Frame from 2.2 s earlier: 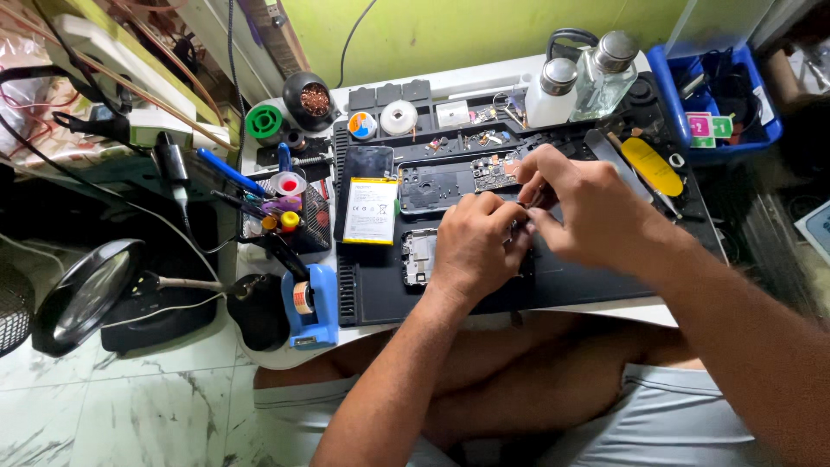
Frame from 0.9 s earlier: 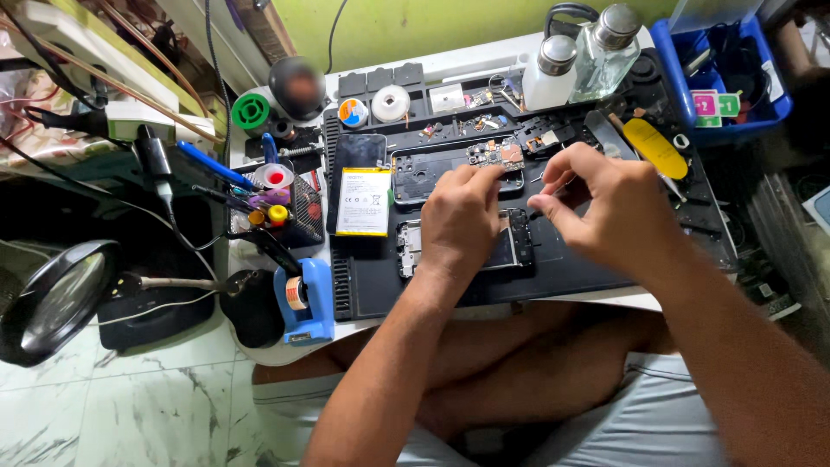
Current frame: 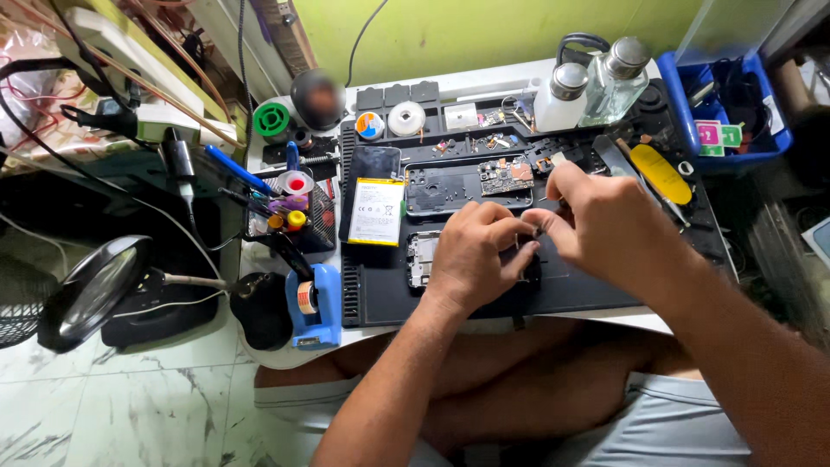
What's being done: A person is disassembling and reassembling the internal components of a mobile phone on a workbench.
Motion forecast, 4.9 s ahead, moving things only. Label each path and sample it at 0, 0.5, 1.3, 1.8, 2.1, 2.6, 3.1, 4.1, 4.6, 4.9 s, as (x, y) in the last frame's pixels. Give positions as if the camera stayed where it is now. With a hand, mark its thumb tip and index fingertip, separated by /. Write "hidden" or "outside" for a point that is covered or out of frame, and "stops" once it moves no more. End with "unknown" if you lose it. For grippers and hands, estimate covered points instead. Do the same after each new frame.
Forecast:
small black precision screwdriver: (562, 211) (563, 214) (562, 210) (590, 212) (577, 210) (602, 202) (586, 216) (587, 221) (584, 223) (561, 223)
left hand: (533, 242)/(529, 234) (535, 239)/(530, 235) (539, 242)/(532, 236) (519, 224)/(519, 221) (514, 226)/(518, 216) (523, 217)/(525, 210) (502, 202)/(510, 184) (528, 239)/(529, 230) (529, 240)/(527, 230) (529, 239)/(523, 235)
right hand: (536, 225)/(551, 205) (530, 226)/(552, 200) (542, 222)/(562, 199) (557, 213)/(588, 207) (542, 214)/(573, 205) (566, 196)/(599, 195) (548, 219)/(578, 208) (558, 222)/(582, 214) (556, 227)/(575, 217) (539, 227)/(565, 219)

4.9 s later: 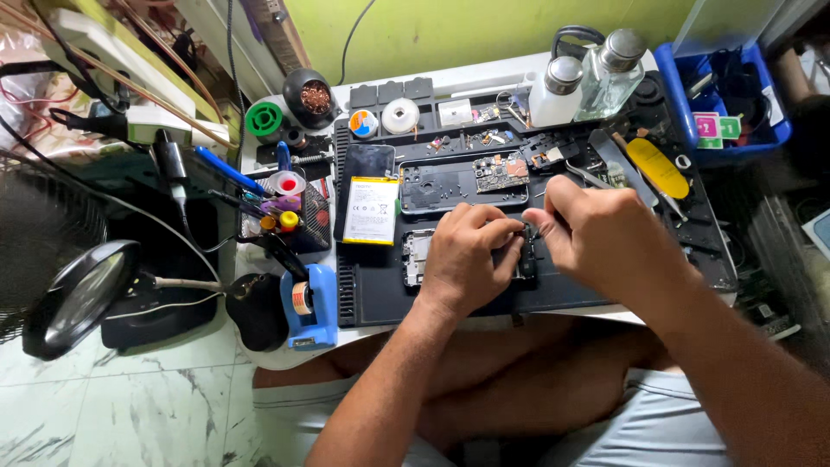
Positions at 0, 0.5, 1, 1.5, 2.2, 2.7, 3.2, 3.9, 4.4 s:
small black precision screwdriver: (554, 221) (546, 217) (549, 217) (549, 217) (607, 208) (585, 216) (588, 215) (578, 220) (577, 215)
right hand: (532, 224)/(558, 216) (534, 229)/(541, 206) (538, 229)/(542, 203) (538, 227)/(545, 199) (576, 204)/(604, 190) (557, 215)/(579, 199) (559, 214)/(582, 199) (553, 227)/(568, 206) (544, 230)/(566, 192)

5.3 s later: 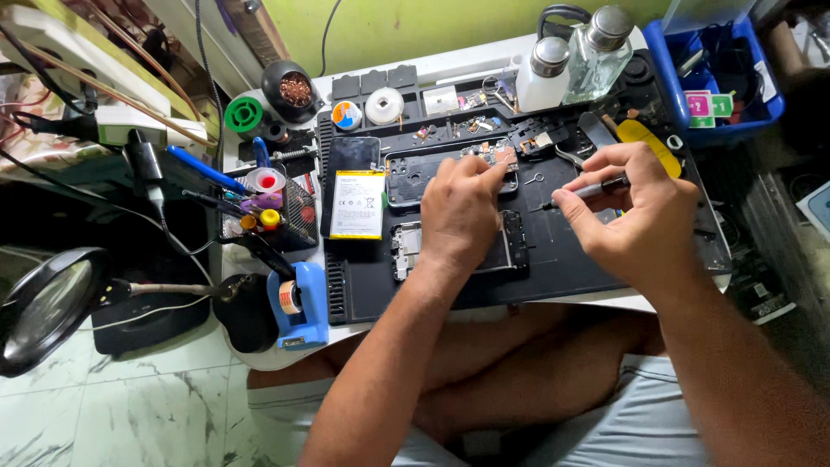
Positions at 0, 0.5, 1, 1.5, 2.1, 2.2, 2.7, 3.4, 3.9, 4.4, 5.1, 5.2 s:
small black precision screwdriver: (589, 192) (565, 211) (558, 208) (536, 210) (533, 203) (528, 202) (527, 204) (561, 197) (560, 211) (534, 230) (536, 221) (531, 219)
left hand: (490, 187)/(503, 169) (503, 230)/(508, 218) (502, 231)/(499, 228) (497, 234)/(501, 230) (496, 236)/(501, 233) (496, 236)/(501, 233) (493, 234)/(500, 230) (505, 238)/(507, 227) (494, 194)/(495, 189) (487, 185)/(496, 170) (515, 252)/(508, 242) (514, 253)/(510, 242)
right hand: (559, 192)/(588, 169) (531, 218)/(555, 192) (527, 210)/(548, 188) (521, 218)/(524, 201) (513, 211)/(524, 196) (515, 214)/(520, 196) (517, 213)/(518, 188) (528, 201)/(553, 179) (530, 215)/(549, 198) (520, 238)/(517, 213) (517, 227)/(519, 204) (514, 232)/(513, 204)

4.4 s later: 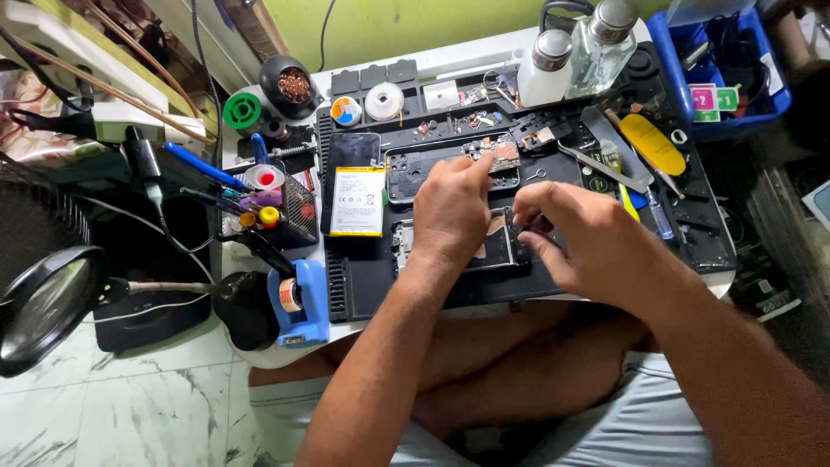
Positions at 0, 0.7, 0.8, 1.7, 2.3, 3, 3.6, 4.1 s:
small black precision screwdriver: (536, 226) (537, 216) (532, 214) (561, 203) (566, 204) (576, 210) (573, 219) (560, 230)
left hand: (487, 180)/(496, 165) (516, 248)/(509, 238) (515, 248)/(511, 237) (516, 234)/(506, 238) (470, 229)/(493, 215) (503, 220)/(503, 217) (487, 181)/(486, 164) (503, 236)/(503, 222)
right hand: (521, 233)/(518, 208) (518, 222)/(520, 199) (515, 227)/(514, 199) (527, 209)/(551, 189) (529, 209)/(555, 191) (543, 209)/(572, 193) (543, 222)/(567, 205) (527, 235)/(548, 218)

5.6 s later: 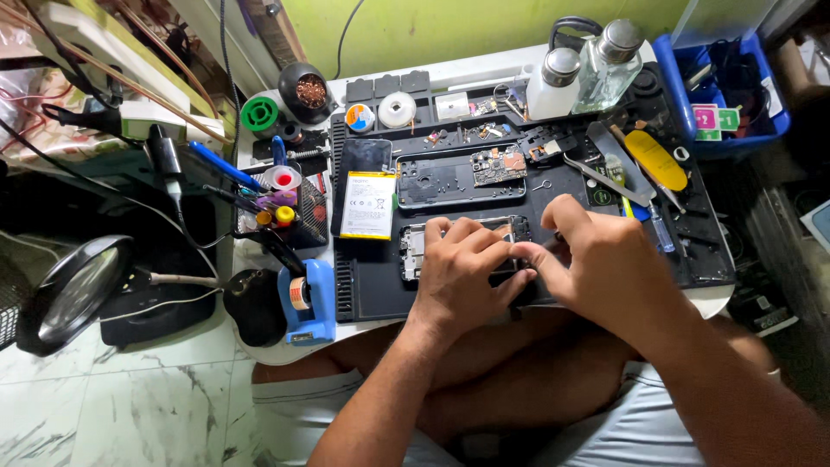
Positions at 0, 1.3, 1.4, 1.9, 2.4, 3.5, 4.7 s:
small black precision screwdriver: (554, 243) (565, 234) (583, 221) (592, 214) (570, 239) (565, 245) (560, 243)
left hand: (529, 267)/(512, 255) (534, 263)/(515, 263) (527, 249)/(514, 253) (484, 195)/(492, 170) (516, 264)/(522, 254) (535, 270)/(520, 262) (540, 270)/(525, 262)
right hand: (527, 258)/(544, 233) (535, 233)/(563, 216) (544, 218)/(579, 202) (557, 210)/(591, 196) (543, 241)/(562, 220) (535, 259)/(555, 238) (545, 260)/(548, 229)

